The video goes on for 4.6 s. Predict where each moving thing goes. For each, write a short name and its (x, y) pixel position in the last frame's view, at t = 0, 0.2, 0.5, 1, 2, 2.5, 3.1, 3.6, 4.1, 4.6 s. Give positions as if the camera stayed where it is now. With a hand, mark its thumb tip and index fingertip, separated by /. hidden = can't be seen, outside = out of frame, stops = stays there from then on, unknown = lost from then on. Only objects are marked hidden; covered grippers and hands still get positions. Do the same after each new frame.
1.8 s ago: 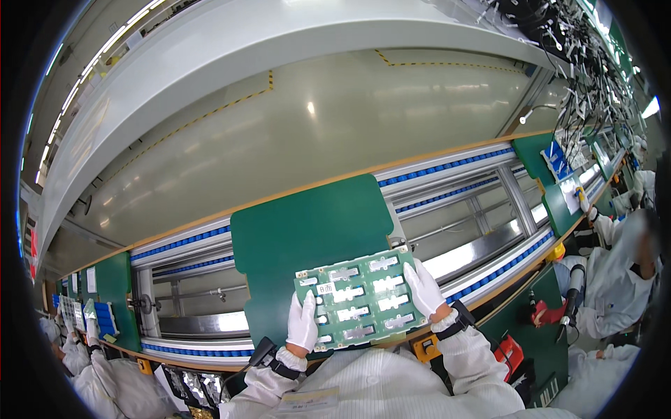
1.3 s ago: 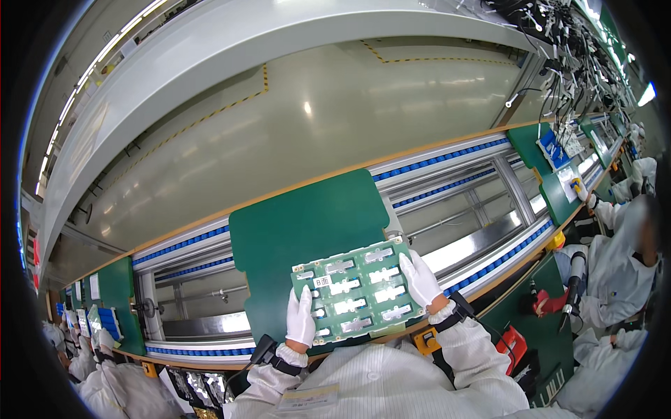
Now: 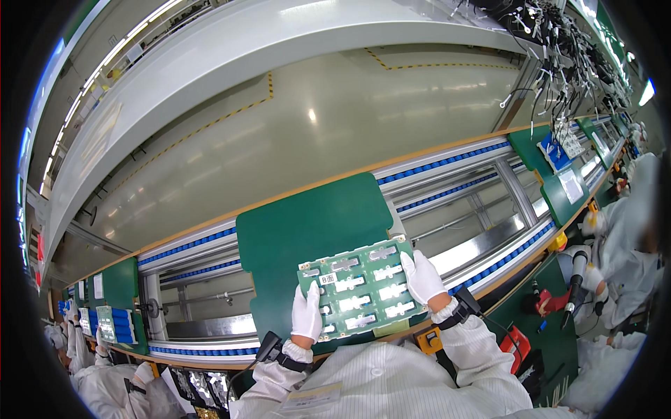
blue battery pack with green top plate: (362, 290) (361, 290) (360, 291) (356, 287) (361, 289) (365, 298) (388, 304) (488, 404) outside hidden
left hand: (314, 283)/(318, 282) (314, 283)/(317, 281) (314, 285)/(317, 282) (298, 283)/(307, 286) (311, 282)/(318, 288) (316, 286)/(323, 293) (331, 281)/(328, 279) (504, 377)/(495, 370) outside unknown
right hand: (403, 257)/(408, 261) (403, 257)/(408, 262) (402, 257)/(409, 262) (392, 256)/(394, 248) (396, 252)/(392, 261) (407, 265)/(403, 275) (449, 293)/(431, 300) outside/(502, 416) unknown

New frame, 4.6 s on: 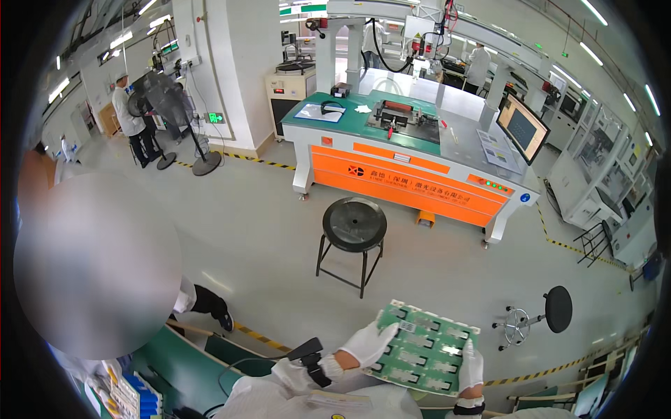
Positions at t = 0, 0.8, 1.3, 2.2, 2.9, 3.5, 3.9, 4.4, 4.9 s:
blue battery pack with green top plate: (421, 349) (475, 206) (453, 154) (409, 97) (403, 102) (398, 100) stops
red-handled toggle clamp: (441, 124) (441, 124) (441, 124) (441, 124) (441, 124) (441, 124) (442, 130) (441, 140) (430, 124)
left hand: (396, 327)/(390, 331) (455, 191)/(450, 204) (435, 145)/(429, 156) (397, 93)/(394, 102) (392, 99)/(389, 108) (387, 101)/(383, 107) (376, 112)/(378, 120) (390, 139)/(386, 144) (391, 133)/(388, 133)
right hand: (470, 341)/(457, 344) (499, 213)/(491, 222) (478, 163)/(472, 172) (431, 105)/(427, 110) (427, 110)/(424, 116) (418, 107)/(416, 113) (452, 126)/(448, 132) (454, 139)/(447, 142) (442, 119)/(437, 125)

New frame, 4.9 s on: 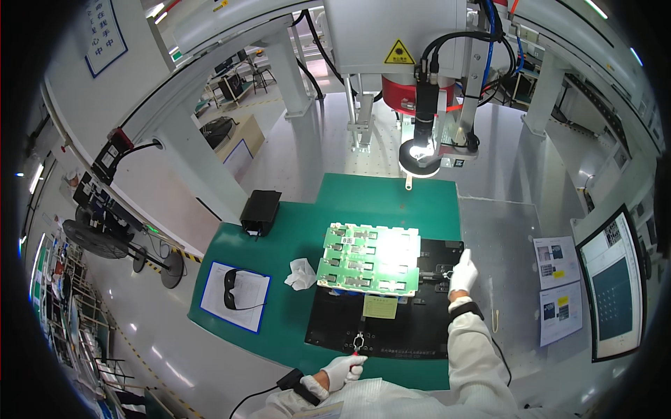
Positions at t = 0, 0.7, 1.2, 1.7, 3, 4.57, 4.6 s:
left hand: (365, 355)/(357, 362) (369, 356)/(362, 360) (319, 253)/(322, 247) (334, 250)/(337, 247) (342, 238)/(341, 238) (342, 243)/(338, 248) (341, 245)/(337, 249)
right hand: (477, 250)/(465, 263) (471, 253)/(461, 268) (423, 254)/(428, 243) (419, 253)/(421, 247) (355, 238)/(354, 233) (357, 242)/(355, 239) (357, 243)/(355, 241)

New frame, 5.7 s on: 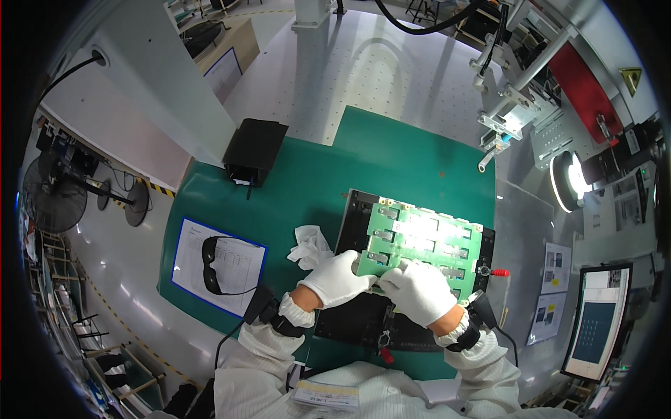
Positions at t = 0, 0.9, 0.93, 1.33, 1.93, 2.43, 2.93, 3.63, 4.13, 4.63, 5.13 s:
left hand: (372, 278)/(359, 266) (396, 303)/(393, 284) (396, 302)/(393, 283) (400, 305)/(397, 282) (436, 314)/(434, 290) (436, 309)/(435, 280) (445, 300)/(445, 273) (303, 317)/(299, 318) (296, 330)/(292, 331) (302, 332)/(298, 333) (300, 324)/(295, 326)
right hand: (385, 284)/(390, 281) (418, 305)/(424, 294) (418, 304)/(424, 294) (418, 305)/(424, 291) (446, 311)/(453, 298) (455, 300)/(462, 288) (461, 282)/(463, 272) (405, 366)/(409, 366) (399, 371)/(406, 371) (409, 365)/(415, 370) (401, 359)/(408, 360)

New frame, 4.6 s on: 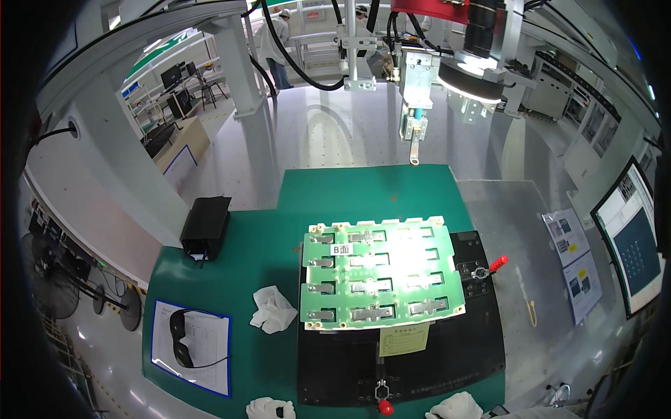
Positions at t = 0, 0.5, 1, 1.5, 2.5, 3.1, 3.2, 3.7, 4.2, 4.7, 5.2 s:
left hand: (289, 404)/(283, 405) (287, 396)/(282, 400) (266, 379)/(266, 374) (206, 348)/(193, 337) unknown
right hand: (435, 412)/(444, 415) (425, 409)/(435, 407) (435, 382)/(441, 386) (437, 384)/(442, 388) unknown

